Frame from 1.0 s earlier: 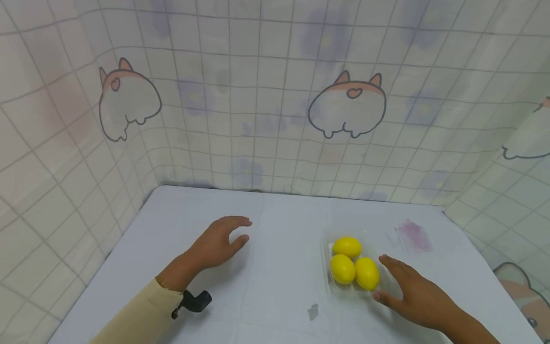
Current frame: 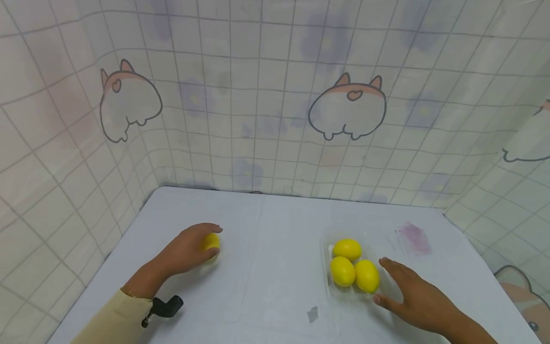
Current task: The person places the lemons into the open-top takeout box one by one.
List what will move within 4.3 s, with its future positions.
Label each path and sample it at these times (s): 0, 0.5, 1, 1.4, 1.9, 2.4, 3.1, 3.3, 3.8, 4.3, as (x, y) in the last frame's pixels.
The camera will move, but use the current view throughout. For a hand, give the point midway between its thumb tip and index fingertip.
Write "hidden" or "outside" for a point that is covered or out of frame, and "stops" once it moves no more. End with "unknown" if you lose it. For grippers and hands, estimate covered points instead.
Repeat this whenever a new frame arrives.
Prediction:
yellow lemon: (211, 245) (209, 247) (210, 248) (217, 247) (239, 240) (268, 238) (289, 237) (295, 237) (311, 237) (320, 237)
left hand: (222, 238) (215, 242) (214, 242) (221, 242) (243, 237) (270, 236) (291, 234) (297, 234) (313, 234) (322, 234)

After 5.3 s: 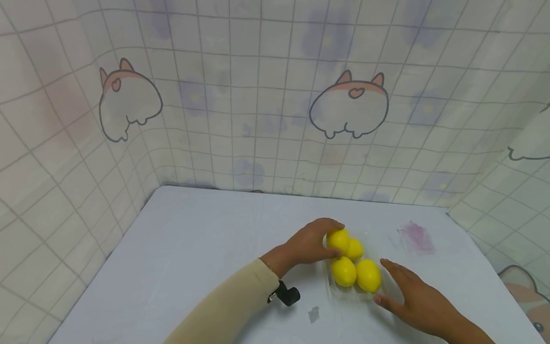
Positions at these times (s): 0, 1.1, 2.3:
left hand: (339, 236) (337, 242) (333, 246)

